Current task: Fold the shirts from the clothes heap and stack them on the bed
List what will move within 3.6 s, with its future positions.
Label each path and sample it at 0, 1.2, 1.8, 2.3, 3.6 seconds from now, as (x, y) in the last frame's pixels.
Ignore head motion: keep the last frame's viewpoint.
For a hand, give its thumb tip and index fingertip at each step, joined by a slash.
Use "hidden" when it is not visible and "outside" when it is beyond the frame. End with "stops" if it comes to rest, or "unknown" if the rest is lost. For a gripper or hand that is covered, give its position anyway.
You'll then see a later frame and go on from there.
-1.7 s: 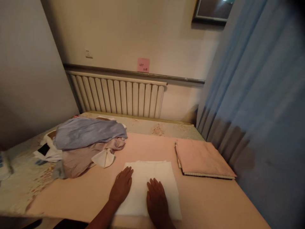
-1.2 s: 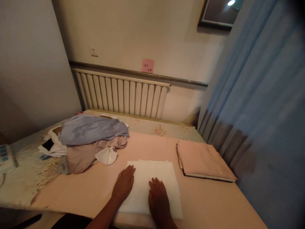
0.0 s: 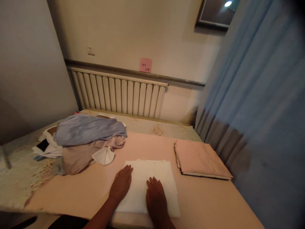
right hand: (150, 190)/(147, 182) (150, 191)/(147, 182) (150, 189)/(150, 180) (163, 190)/(163, 180) (164, 191)/(164, 181)

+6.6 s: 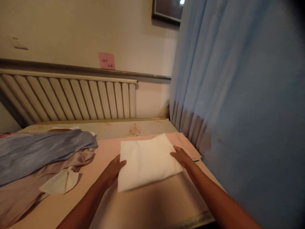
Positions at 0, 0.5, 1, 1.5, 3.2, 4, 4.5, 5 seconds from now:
folded white shirt: (148, 162) (175, 134) (175, 139) (177, 138) (112, 152) stops
blue striped shirt: (41, 151) (41, 151) (41, 151) (41, 151) (41, 151) (41, 151) (45, 150) (57, 146)
left hand: (129, 161)/(130, 154) (160, 139)/(160, 133) (162, 148)/(161, 146) (160, 149)/(158, 146) (145, 169)/(145, 162) outside unknown
right hand: (171, 155)/(167, 150) (190, 136)/(188, 132) (190, 144)/(189, 142) (191, 141)/(191, 139) (164, 147)/(164, 143) unknown

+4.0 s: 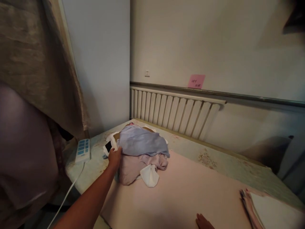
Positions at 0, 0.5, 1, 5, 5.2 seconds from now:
blue striped shirt: (142, 142) (150, 143) (159, 144) (201, 217) (204, 227)

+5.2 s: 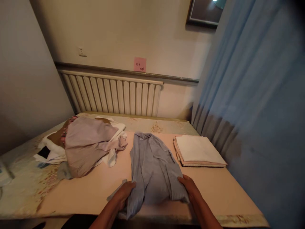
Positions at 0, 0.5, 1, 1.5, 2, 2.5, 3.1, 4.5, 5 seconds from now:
blue striped shirt: (152, 170) (152, 171) (153, 170) (154, 170) (155, 170) (155, 169) (156, 172) (156, 178) (155, 177)
left hand: (138, 181)/(139, 187) (119, 175)/(119, 179) unknown
right hand: (178, 179)/(176, 178) (185, 192)/(183, 189) (192, 199)/(193, 201) (194, 182)/(195, 189) (193, 142)/(193, 138) (183, 182)/(185, 186) (186, 189)/(190, 192) (195, 191)/(199, 193) (200, 194)/(198, 193)

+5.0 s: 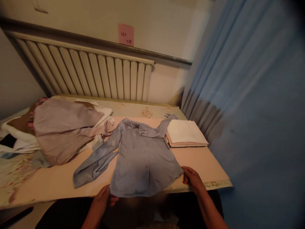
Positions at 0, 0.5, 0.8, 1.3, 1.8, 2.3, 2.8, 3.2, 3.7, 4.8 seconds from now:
left hand: (111, 185)/(113, 187) (116, 191)/(115, 185) (115, 188)/(115, 184) (112, 191)/(114, 179) (100, 195)/(103, 185) (102, 198)/(106, 189) (89, 182)/(89, 174) (91, 169)/(87, 168) (83, 129)/(84, 127) (115, 142)/(113, 141)

